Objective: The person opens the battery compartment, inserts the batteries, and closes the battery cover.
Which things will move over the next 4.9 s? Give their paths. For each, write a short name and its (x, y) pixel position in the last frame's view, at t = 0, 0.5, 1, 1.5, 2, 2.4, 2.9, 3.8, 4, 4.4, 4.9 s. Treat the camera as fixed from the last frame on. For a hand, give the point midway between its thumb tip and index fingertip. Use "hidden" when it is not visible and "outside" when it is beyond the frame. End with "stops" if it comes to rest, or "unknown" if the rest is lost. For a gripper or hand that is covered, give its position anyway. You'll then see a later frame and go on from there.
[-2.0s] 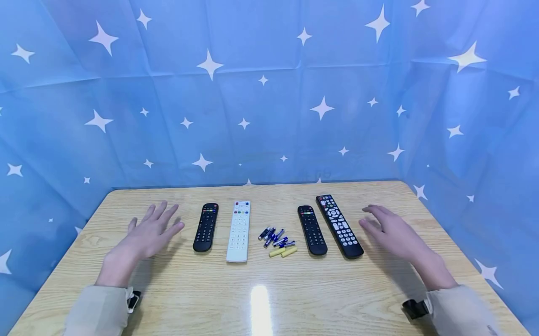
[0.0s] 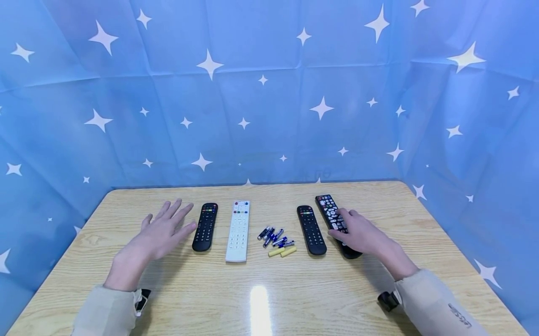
long black remote control: (338, 225) (340, 221) (342, 210) (342, 207) (342, 206) (339, 207) (335, 210) (321, 214) (315, 215) (305, 217) (297, 220)
black battery cover: hidden hidden hidden hidden (348, 233) (342, 235) (334, 238) (315, 241) (309, 243) (300, 246) (293, 249)
right hand: (340, 220) (346, 214) (350, 204) (346, 201) (349, 197) (347, 198) (342, 198) (332, 199) (327, 201) (318, 202) (309, 204)

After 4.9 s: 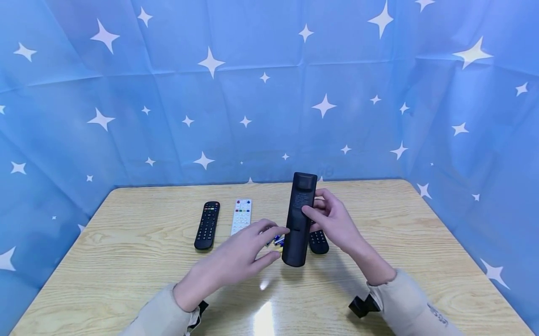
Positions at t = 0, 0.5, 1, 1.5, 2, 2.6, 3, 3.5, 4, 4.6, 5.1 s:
long black remote control: (299, 219) (295, 222) (290, 224) (289, 224) (290, 225) (291, 225) (291, 225) (296, 221) (303, 221) stops
black battery cover: (295, 248) (291, 251) (288, 256) (287, 255) (288, 255) (289, 255) (288, 255) (276, 254) (264, 264) (255, 277) (250, 284)
left hand: (292, 243) (295, 244) (296, 243) (296, 243) (297, 245) (300, 245) (300, 245) (289, 246) (278, 257) (269, 269) (263, 276)
right hand: (311, 203) (306, 206) (300, 208) (299, 207) (301, 208) (301, 208) (301, 208) (306, 206) (313, 205) stops

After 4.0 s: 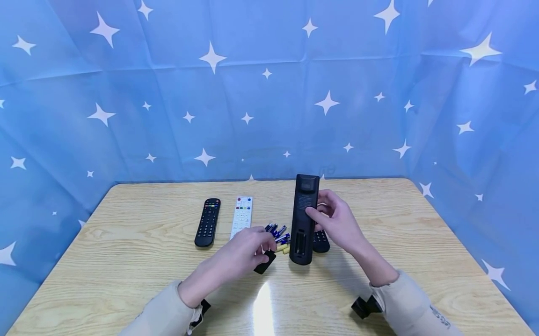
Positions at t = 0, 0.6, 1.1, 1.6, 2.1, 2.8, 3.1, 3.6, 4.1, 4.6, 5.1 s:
black battery cover: (264, 262) (255, 275) (250, 282) stops
left hand: (278, 255) (270, 267) (264, 274) (262, 275) (275, 262) (289, 249) (291, 248) (291, 247) (292, 248) (290, 251) (287, 243)

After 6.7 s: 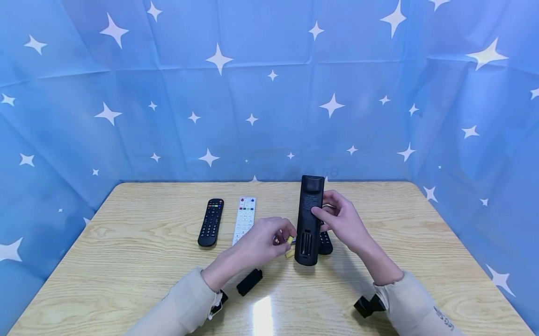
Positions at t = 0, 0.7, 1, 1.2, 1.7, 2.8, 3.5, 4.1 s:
yellow battery: (290, 241) (296, 244) (299, 244) (300, 244) (300, 246) stops
left hand: (299, 243) (306, 243) (308, 242) (308, 242) (308, 243) (303, 231) stops

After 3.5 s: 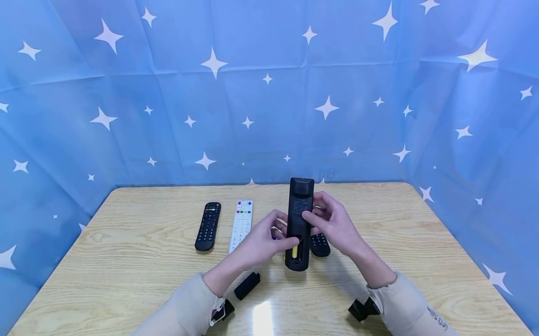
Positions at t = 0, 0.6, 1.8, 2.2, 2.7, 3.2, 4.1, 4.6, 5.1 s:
long black remote control: (299, 224) (298, 224) (297, 224) (296, 224) (295, 225) (296, 225) (301, 222) (313, 219) (318, 217)
yellow battery: (295, 250) (293, 251) (292, 251) (291, 251) (291, 251) (291, 252) (296, 249) (308, 242) (313, 240)
left hand: (302, 232) (302, 232) (302, 232) (301, 233) (300, 235) (301, 234) (304, 231) (304, 236) (301, 254)
right hand: (310, 207) (309, 208) (308, 208) (307, 210) (306, 211) (307, 210) (313, 208) (324, 204) (328, 202)

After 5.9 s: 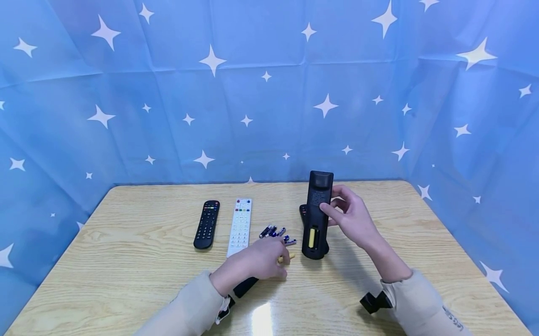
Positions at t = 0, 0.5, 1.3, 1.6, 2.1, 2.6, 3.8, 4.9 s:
long black remote control: (318, 215) (317, 215) (315, 216) (314, 216) (314, 217) (310, 217) (304, 217) (300, 216)
yellow battery: (312, 238) (312, 239) (310, 240) (309, 240) (309, 240) (305, 240) (299, 241) (292, 235)
yellow battery: (284, 259) (286, 263) (285, 267) (285, 266) (284, 261) (281, 259) (288, 248) (290, 243)
left hand: (295, 273) (292, 264) (286, 270) (285, 269) (286, 264) (283, 260) (290, 251) (294, 246)
right hand: (329, 200) (329, 200) (326, 201) (325, 201) (325, 202) (320, 201) (314, 202) (311, 201)

